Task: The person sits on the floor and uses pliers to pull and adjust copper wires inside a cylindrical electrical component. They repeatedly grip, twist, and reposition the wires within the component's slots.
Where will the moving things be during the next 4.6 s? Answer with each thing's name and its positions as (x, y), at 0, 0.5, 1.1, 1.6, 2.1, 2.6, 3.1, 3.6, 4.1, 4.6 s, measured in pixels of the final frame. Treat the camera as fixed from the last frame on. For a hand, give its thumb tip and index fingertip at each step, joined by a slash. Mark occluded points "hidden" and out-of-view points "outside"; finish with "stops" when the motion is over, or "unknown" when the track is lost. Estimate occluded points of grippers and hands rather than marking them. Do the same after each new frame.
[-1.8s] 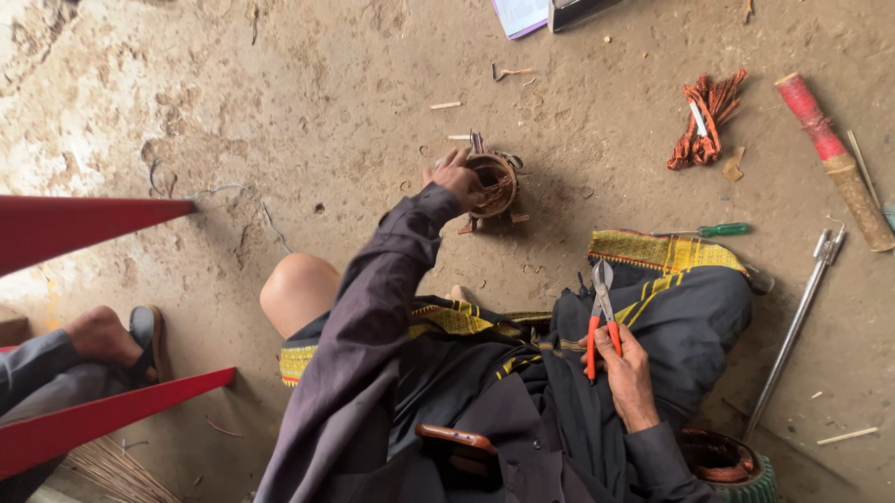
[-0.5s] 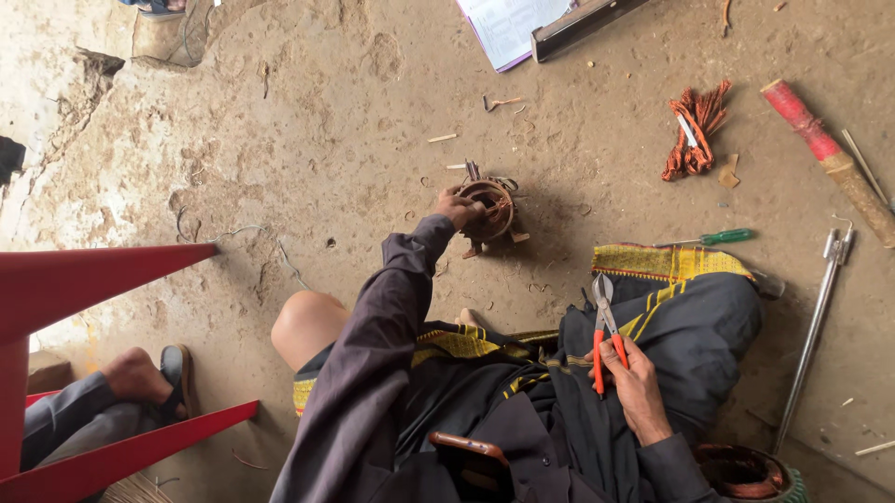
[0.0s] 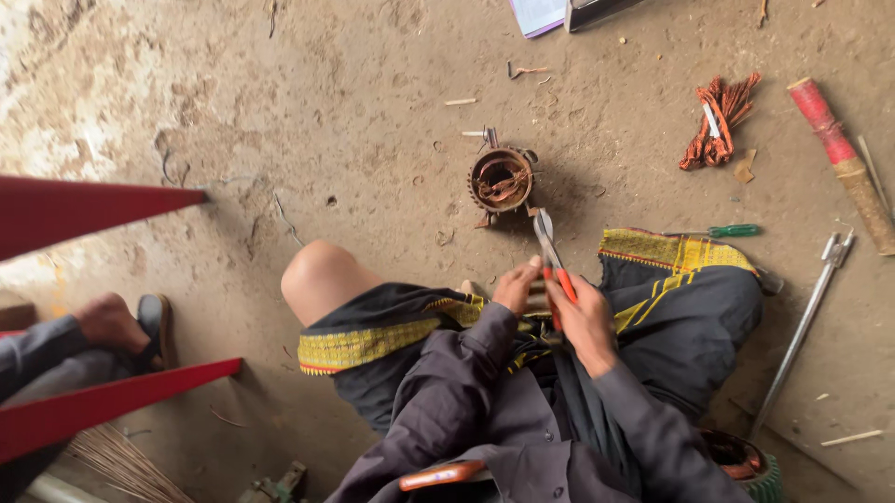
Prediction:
orange-handled cutting pliers: (551, 261) (532, 266) (538, 367) (514, 243) (518, 221) (521, 210) (520, 207) (522, 208) (532, 207) (535, 206)
left hand: (529, 257)/(539, 260) (525, 287)/(534, 288) (525, 385)/(522, 415) (511, 262)/(520, 262) (519, 239)/(521, 240) (515, 234)/(520, 234) (514, 219)/(534, 225) (524, 215)/(534, 225) (536, 216)/(537, 221) (549, 226)/(551, 232)
right hand: (552, 288)/(553, 286) (529, 309)/(523, 297) (591, 354)/(557, 422) (523, 260)/(513, 275) (525, 226)/(516, 240) (526, 219)/(515, 232) (518, 223)/(514, 237) (526, 224)/(529, 230) (535, 246)/(527, 260) (540, 240)/(532, 258)

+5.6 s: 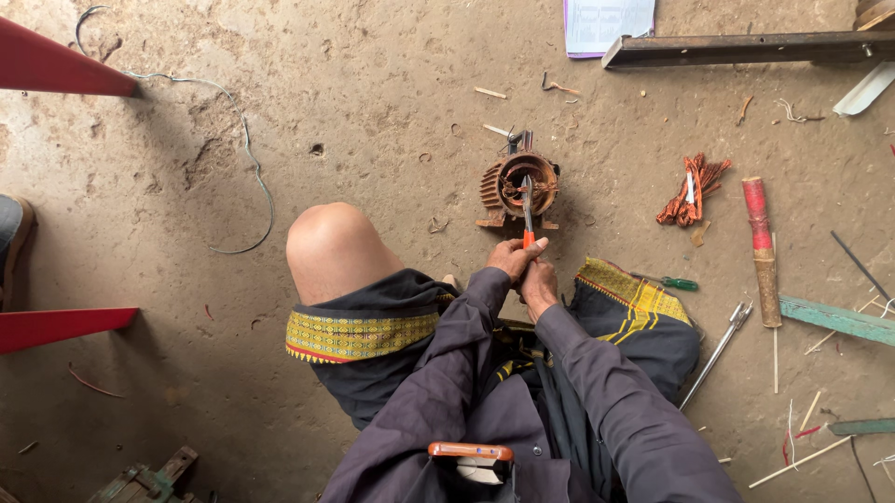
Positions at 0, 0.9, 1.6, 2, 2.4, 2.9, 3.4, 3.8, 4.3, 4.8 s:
orange-handled cutting pliers: (529, 219) (625, 343) (643, 358) (644, 357) (650, 362) (634, 357) (594, 333) (565, 329) (570, 331) (580, 328)
left hand: (543, 242)/(531, 249) (514, 198)/(494, 151) (487, 180)/(473, 155) (500, 216)/(482, 195) (497, 211)/(476, 197) (584, 266)/(587, 218) (512, 257)/(512, 247) (497, 207)/(497, 204) (488, 213)/(489, 205) (491, 193)/(486, 196)
right hand: (529, 253)/(516, 268) (604, 361)/(605, 376) (618, 373)/(612, 386) (618, 373)/(610, 385) (622, 377)/(613, 389) (612, 373)/(602, 384) (585, 352)/(584, 343) (566, 345)/(564, 335) (570, 348)/(572, 335) (578, 347)/(579, 334)

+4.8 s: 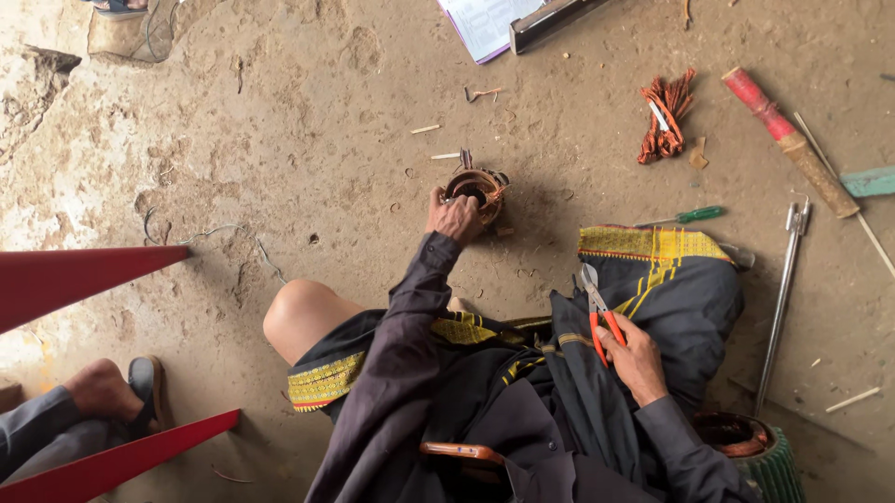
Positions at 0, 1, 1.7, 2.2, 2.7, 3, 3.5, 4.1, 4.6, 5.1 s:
orange-handled cutting pliers: (597, 309) (609, 315) (600, 304) (495, 256) (492, 251) (495, 250) (495, 237) (509, 251) (517, 267) (554, 335)
rusty motor stator with copper windings: (474, 196) (478, 214) (477, 205) stops
left hand: (469, 209)/(468, 213) (462, 210)/(462, 203) (466, 236)/(462, 223) (494, 275)/(506, 279) (490, 267)/(503, 272) (489, 262)/(503, 268) (493, 254)/(503, 262) (506, 272)/(516, 278) (515, 274)/(535, 282) (540, 344)/(541, 367)
right hand: (599, 330)/(602, 315) (606, 337)/(612, 325) (599, 326)/(600, 311) (502, 275)/(497, 267) (503, 265)/(496, 264) (500, 259)/(496, 260) (495, 248)/(496, 255) (510, 267)/(510, 269) (522, 290)/(519, 281) (576, 344)/(559, 360)

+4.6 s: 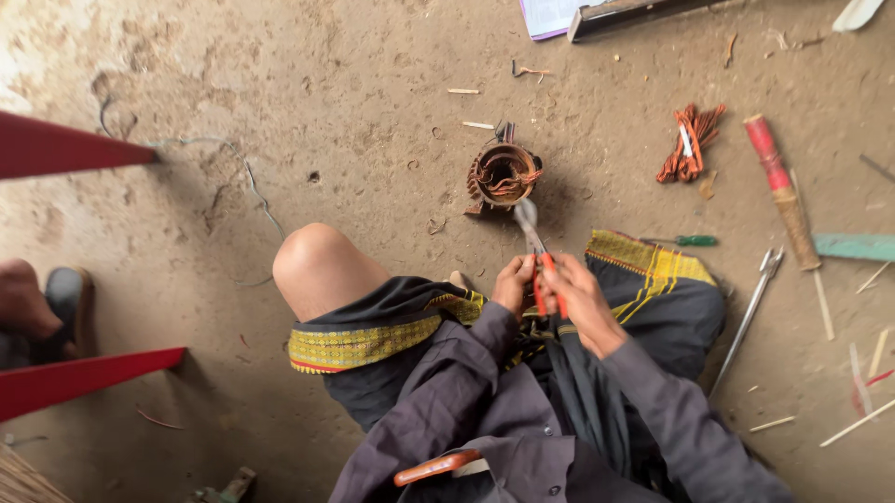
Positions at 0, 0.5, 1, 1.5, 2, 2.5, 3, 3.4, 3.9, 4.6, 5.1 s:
orange-handled cutting pliers: (536, 249) (578, 320) (535, 232) (535, 205) (531, 193) (539, 196) (528, 211) (532, 200) (520, 204) (524, 213) (525, 225)
rusty motor stator with copper windings: (502, 176) (502, 176) (502, 176) (502, 176) (502, 176) (510, 176) (502, 186) (511, 179) (511, 189) (506, 196) (506, 196)
left hand: (527, 255)/(543, 266) (556, 326)/(550, 348) (535, 241)/(549, 251) (541, 212)/(563, 221) (536, 189)/(562, 196) (550, 204)/(563, 209) (535, 222)/(539, 224) (532, 224)/(540, 241) (498, 215)/(482, 207) (533, 220)/(545, 239) (538, 234)/(544, 251)
right hand: (546, 272)/(540, 262) (611, 331)/(585, 344) (551, 237)/(542, 240) (544, 199)/(547, 216) (526, 168)/(542, 173) (538, 195)/(548, 196) (531, 217)/(527, 221) (523, 212)/(520, 222) (529, 217)/(527, 225) (531, 255)/(543, 236) (546, 260)/(545, 253)

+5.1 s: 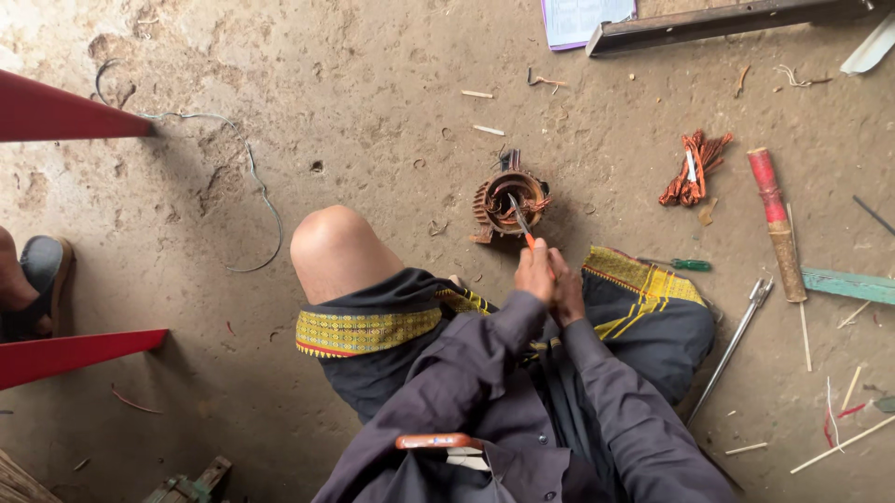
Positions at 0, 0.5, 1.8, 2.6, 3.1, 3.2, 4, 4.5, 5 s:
orange-handled cutting pliers: (524, 228) (537, 240) (538, 228) (536, 232) (534, 229) (531, 231) (507, 248) (530, 240) (565, 236)
left hand: (537, 238)/(540, 254) (548, 228)/(548, 252) (564, 241)/(554, 263) (562, 247)/(549, 265) (558, 241)/(546, 254) (558, 245)/(544, 256) (538, 260)/(524, 267) (519, 237)/(540, 261) (553, 244)/(549, 268)
right hand: (543, 263)/(542, 256) (561, 249)/(538, 255) (548, 263)/(548, 276) (547, 266)/(551, 272) (539, 261)/(542, 267) (536, 261)/(537, 273) (522, 280)/(523, 286) (529, 266)/(526, 267) (594, 231)/(593, 250)

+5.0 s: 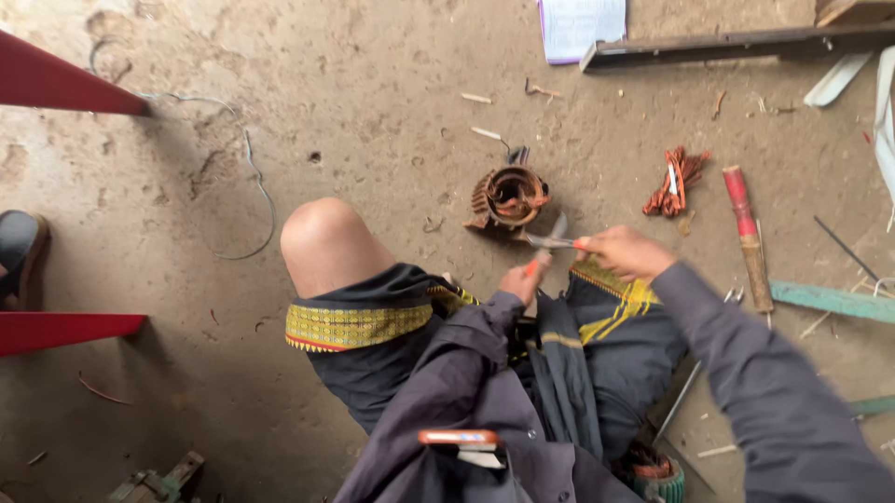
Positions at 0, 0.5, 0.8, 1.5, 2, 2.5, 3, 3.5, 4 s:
orange-handled cutting pliers: (554, 245) (531, 236) (522, 235) (521, 235) (524, 230) (521, 240) (520, 238) (522, 234) (526, 233)
left hand: (541, 252)/(535, 275) (515, 252)/(519, 261) (507, 253)/(514, 260) (506, 253)/(518, 258) (515, 251)/(526, 251) (511, 259)/(521, 262) (510, 257)/(520, 261) (511, 257)/(523, 260) (518, 253)/(530, 253)
right hand: (583, 239)/(581, 258) (556, 254)/(541, 268) (549, 252)/(537, 266) (549, 244)/(544, 260) (552, 229)/(554, 250) (549, 253)/(541, 271) (547, 251)/(541, 270) (548, 251)/(543, 269) (555, 238)/(552, 261)

